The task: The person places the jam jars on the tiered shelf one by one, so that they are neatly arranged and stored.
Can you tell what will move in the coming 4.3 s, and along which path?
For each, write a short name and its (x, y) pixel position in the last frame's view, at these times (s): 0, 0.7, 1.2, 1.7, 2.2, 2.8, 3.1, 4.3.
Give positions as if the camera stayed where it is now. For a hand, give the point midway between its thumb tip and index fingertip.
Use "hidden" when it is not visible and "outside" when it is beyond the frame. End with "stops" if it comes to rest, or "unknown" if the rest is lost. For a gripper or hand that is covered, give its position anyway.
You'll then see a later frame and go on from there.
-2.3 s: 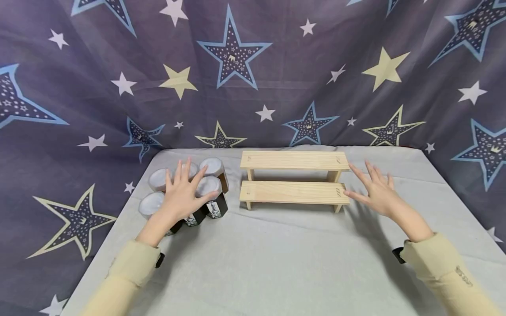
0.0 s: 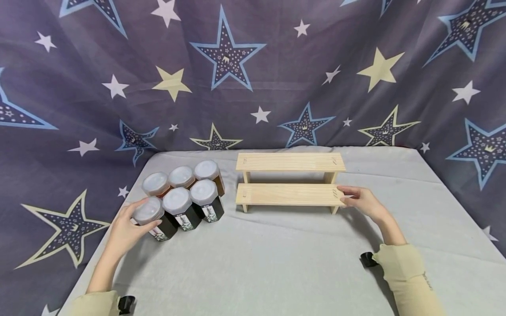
dark jam jar with pink label: (156, 219) (154, 219) (149, 212) (140, 203) (142, 185) (173, 171) (192, 166) (261, 159)
left hand: (150, 210) (148, 208) (141, 202) (131, 192) (133, 173) (166, 158) (187, 155) (259, 146)

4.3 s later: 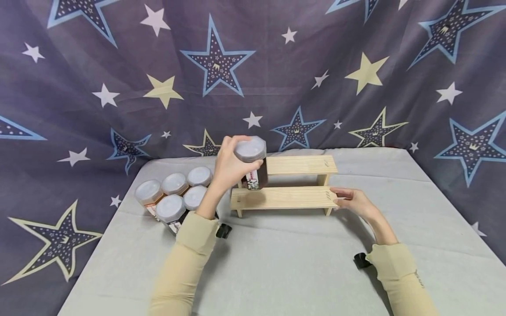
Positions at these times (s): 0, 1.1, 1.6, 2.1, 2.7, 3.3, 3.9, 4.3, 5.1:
dark jam jar with pink label: (252, 162) (299, 154) (315, 151) (316, 148) stops
left hand: (251, 150) (299, 143) (314, 139) (315, 135) (315, 135) (306, 135) (291, 149) (278, 163) (239, 183)

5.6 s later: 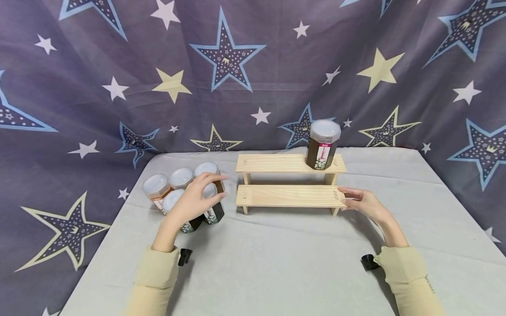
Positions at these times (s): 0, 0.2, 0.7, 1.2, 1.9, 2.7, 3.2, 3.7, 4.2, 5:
left hand: (222, 186) (214, 188) (198, 194) (185, 200) (182, 204) (179, 204) (180, 203) (180, 203) (179, 202) (171, 197)

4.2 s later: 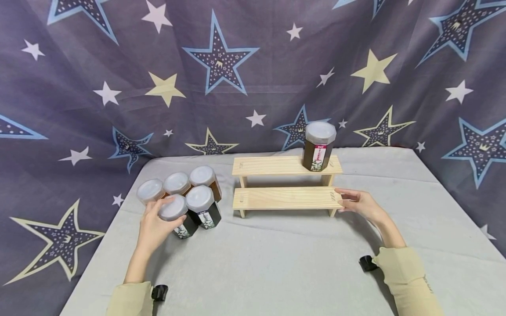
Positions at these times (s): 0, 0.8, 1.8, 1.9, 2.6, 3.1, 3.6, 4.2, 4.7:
dark jam jar with purple label: (179, 217) (170, 213) (162, 197) (160, 194) (174, 181) (195, 173) (221, 167) (249, 161) (261, 154)
left hand: (174, 207) (166, 202) (157, 184) (156, 181) (169, 168) (192, 160) (219, 154) (247, 148) (261, 141)

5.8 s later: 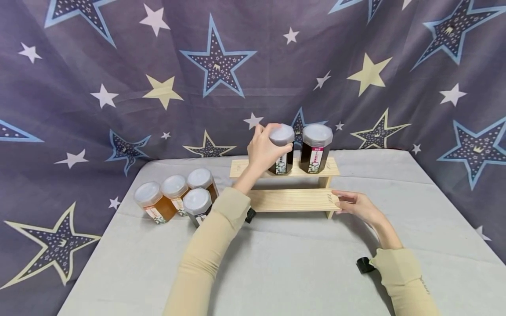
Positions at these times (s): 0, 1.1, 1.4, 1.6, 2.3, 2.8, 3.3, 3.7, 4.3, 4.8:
left hand: (281, 135) (285, 136) (285, 137) (285, 138) (271, 148) (260, 167) (240, 182) (224, 187) (205, 193) (197, 198)

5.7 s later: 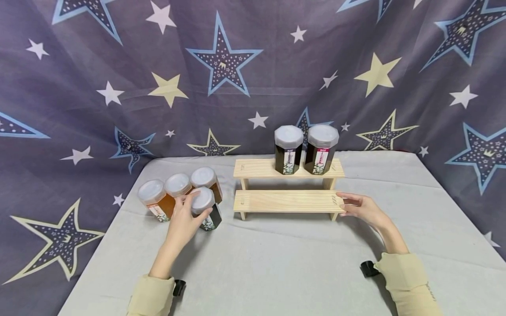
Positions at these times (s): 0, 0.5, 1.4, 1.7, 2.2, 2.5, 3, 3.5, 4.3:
dark jam jar with white label: (206, 209) (205, 209) (205, 210) (205, 211) (208, 209) (212, 203) (221, 190) (233, 175) (248, 157)
left hand: (200, 201) (201, 202) (201, 201) (202, 200) (205, 198) (208, 193) (216, 179) (229, 164) (245, 146)

